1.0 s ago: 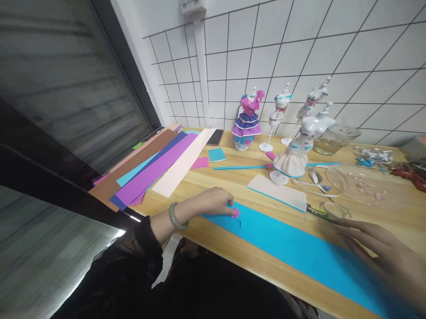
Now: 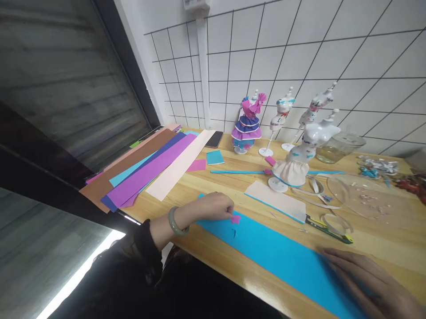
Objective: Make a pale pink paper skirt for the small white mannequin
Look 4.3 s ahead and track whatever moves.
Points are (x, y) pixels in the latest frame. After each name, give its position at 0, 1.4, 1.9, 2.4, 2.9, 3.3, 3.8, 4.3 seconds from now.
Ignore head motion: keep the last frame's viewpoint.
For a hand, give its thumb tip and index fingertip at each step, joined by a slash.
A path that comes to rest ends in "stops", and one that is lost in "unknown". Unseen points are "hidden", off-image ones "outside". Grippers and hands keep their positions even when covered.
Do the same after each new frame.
small magenta paper scrap: (235, 219) (249, 178) stops
tiny blue paper scrap: (234, 233) (234, 233) (237, 233) (244, 198) (237, 195) (232, 193) hidden hidden
left hand: (234, 219)/(226, 219) (231, 208)/(229, 206) (236, 233)/(237, 225) (248, 198)/(240, 202) (244, 175)/(251, 173) (229, 175)/(237, 172) (234, 190)/(232, 193) (245, 176)/(246, 180)
right hand: (341, 277)/(320, 258) (343, 276)/(329, 260) (333, 267)/(322, 254) (329, 273)/(316, 261) (338, 279)/(319, 263) (346, 283)/(322, 260) (350, 285)/(324, 260) (348, 281)/(326, 263)

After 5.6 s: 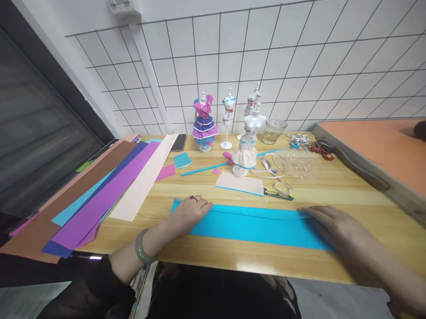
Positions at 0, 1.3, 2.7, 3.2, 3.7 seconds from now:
bright blue paper sheet: (253, 226) (242, 221) (243, 216) stops
left hand: (202, 212)/(210, 211) (194, 223)/(195, 216) (183, 214)/(181, 220) (178, 211)/(176, 216) (179, 209)/(177, 205)
right hand: (319, 222)/(302, 212) (312, 247)/(301, 236) (332, 237)/(342, 255) unknown

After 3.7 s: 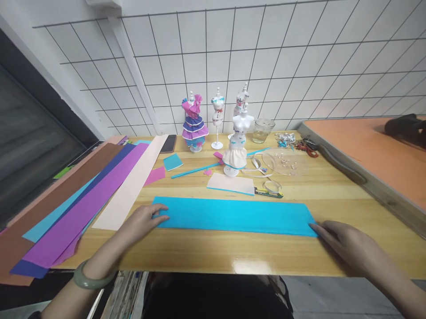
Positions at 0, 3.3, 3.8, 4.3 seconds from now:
bright blue paper sheet: (233, 215) (233, 222) (233, 225) (225, 218)
left hand: (169, 214)/(168, 210) (172, 212)/(163, 213) (177, 211)/(178, 200) (218, 266)/(219, 224)

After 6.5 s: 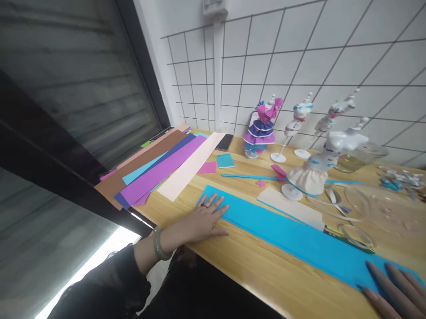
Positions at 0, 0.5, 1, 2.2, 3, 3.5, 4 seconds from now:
purple paper sheet: (164, 169) (164, 169) (164, 169) (164, 169) (178, 159) (172, 158) hidden
navy blue paper sheet: (163, 159) (163, 159) (163, 159) (163, 159) (176, 148) (181, 141) hidden
left hand: (228, 235)/(229, 206) (218, 188)/(216, 179) (204, 174)/(201, 168) (188, 167)/(185, 162) (173, 166)/(167, 161) (171, 158)/(165, 159) unknown

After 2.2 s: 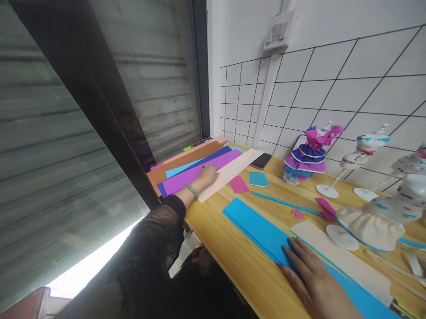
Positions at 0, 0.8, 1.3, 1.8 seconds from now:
purple paper sheet: (193, 175) (213, 166) (209, 164) hidden
navy blue paper sheet: (200, 163) (213, 156) (218, 151) hidden
left hand: (220, 175)/(217, 171) (206, 171)/(201, 166) (206, 164)/(201, 164) unknown

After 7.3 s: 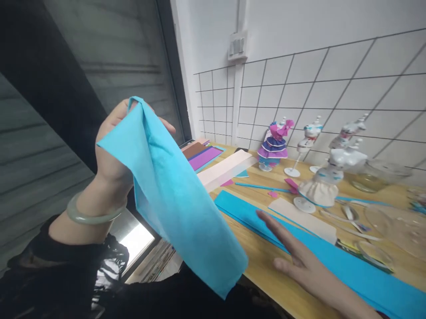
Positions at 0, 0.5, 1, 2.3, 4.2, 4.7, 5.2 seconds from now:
light blue paper sheet: (180, 195) (217, 210) (237, 214) (308, 257) (299, 232) stops
thin tape roll: (373, 252) (373, 252) (373, 252) (373, 252) (373, 252) (376, 247) (362, 241)
right hand: (267, 254)/(260, 216) (265, 271)/(261, 232) (282, 273)/(265, 263) outside/(425, 311) (364, 277)/(359, 259) (377, 244)/(380, 244) (373, 237)/(368, 238)

